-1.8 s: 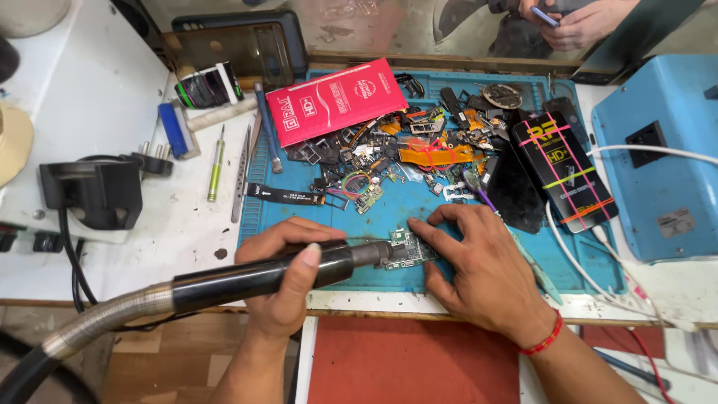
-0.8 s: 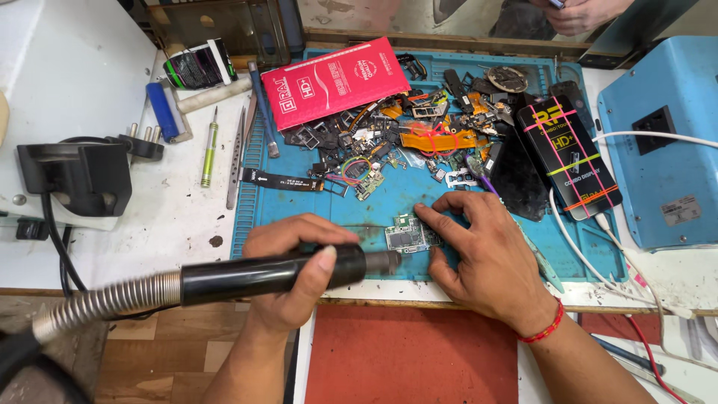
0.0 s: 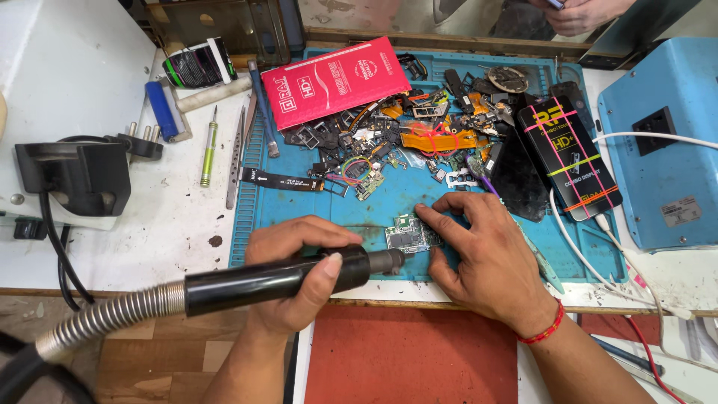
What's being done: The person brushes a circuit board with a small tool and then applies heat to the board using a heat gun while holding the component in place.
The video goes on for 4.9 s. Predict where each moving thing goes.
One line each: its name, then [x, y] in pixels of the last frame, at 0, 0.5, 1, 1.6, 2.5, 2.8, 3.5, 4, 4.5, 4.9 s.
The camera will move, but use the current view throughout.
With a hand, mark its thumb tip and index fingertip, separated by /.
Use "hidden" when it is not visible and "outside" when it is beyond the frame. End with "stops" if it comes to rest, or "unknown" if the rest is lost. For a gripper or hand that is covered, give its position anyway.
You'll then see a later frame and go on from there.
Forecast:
black hot air gun with hose: [288, 277] [273, 274] [270, 283] [271, 285] [264, 279] [277, 281] [281, 272] [289, 272] [290, 275] [283, 267]
left hand: [334, 247]/[339, 234] [316, 253]/[322, 237] [307, 258]/[316, 244] [305, 260]/[315, 247] [299, 255]/[311, 242] [312, 254]/[323, 240] [315, 247]/[325, 233] [318, 246]/[330, 236] [317, 248]/[329, 237] [322, 247]/[334, 240]

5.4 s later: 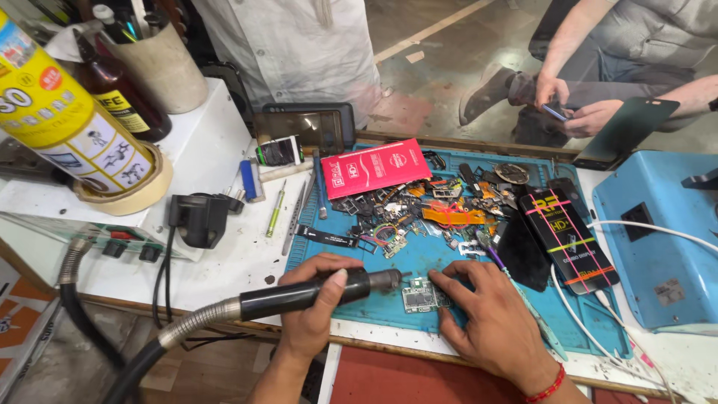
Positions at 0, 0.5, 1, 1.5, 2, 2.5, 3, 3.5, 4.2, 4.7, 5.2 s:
black hot air gun with hose: [316, 293] [319, 299] [318, 311] [315, 299] [309, 298] [316, 303] [319, 308] [318, 299] [318, 297] [328, 302] [316, 293]
right hand: [442, 312]/[434, 274] [441, 311]/[433, 272] [443, 311]/[434, 272] [442, 311]/[434, 275] [442, 310]/[431, 274] [442, 311]/[433, 274] [445, 310]/[434, 274] [441, 306]/[433, 265] [437, 300]/[428, 260] [441, 306]/[431, 268] [441, 306]/[432, 269]

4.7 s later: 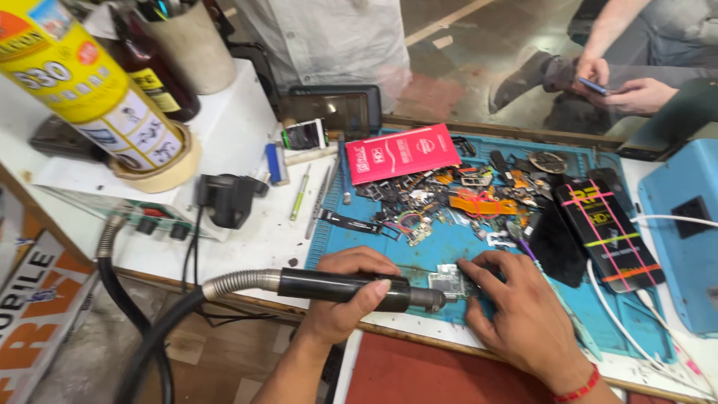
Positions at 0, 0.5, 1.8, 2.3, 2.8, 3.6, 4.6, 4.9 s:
black hot air gun with hose: [357, 291] [344, 281] [352, 289] [349, 289] [347, 285] [350, 290] [344, 282] [341, 279]

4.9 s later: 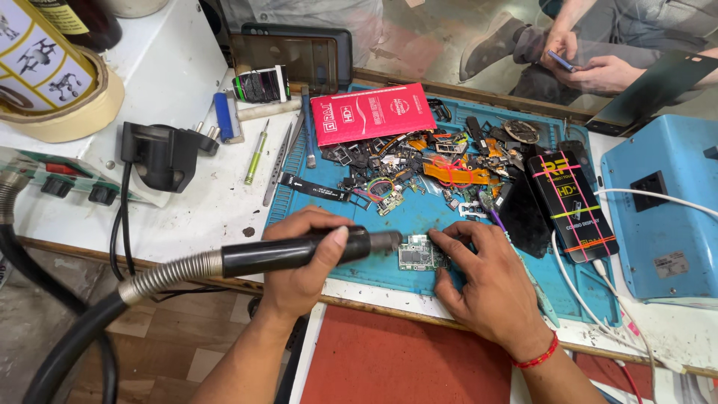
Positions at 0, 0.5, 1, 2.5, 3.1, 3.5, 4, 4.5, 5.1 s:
black hot air gun with hose: [307, 251] [309, 257] [321, 265] [315, 258] [313, 254] [318, 262] stops

